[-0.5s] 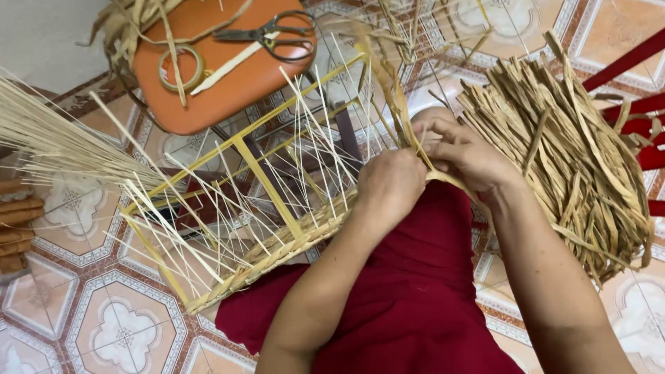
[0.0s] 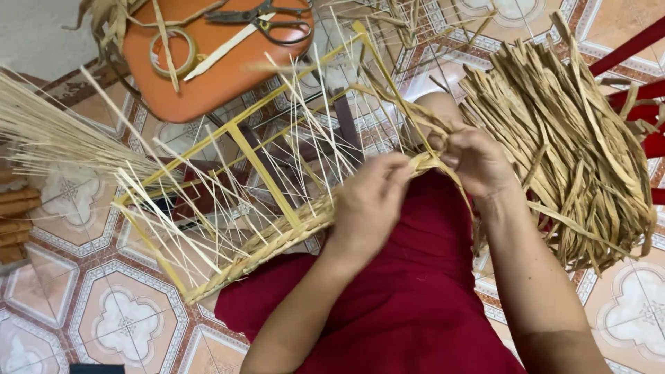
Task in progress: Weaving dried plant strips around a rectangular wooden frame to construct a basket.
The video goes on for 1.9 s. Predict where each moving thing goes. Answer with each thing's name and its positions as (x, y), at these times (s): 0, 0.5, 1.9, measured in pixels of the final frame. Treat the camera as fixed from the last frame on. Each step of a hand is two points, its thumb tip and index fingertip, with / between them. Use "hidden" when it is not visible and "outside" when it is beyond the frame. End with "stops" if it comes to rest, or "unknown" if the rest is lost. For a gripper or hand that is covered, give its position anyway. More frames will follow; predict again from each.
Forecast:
dried plant strip: (418, 114) (488, 137) hidden
left hand: (392, 166)/(392, 160) (416, 176)/(428, 149) (428, 134)/(422, 108)
right hand: (451, 138)/(436, 125) (533, 119)/(545, 117) (435, 142)/(431, 125)

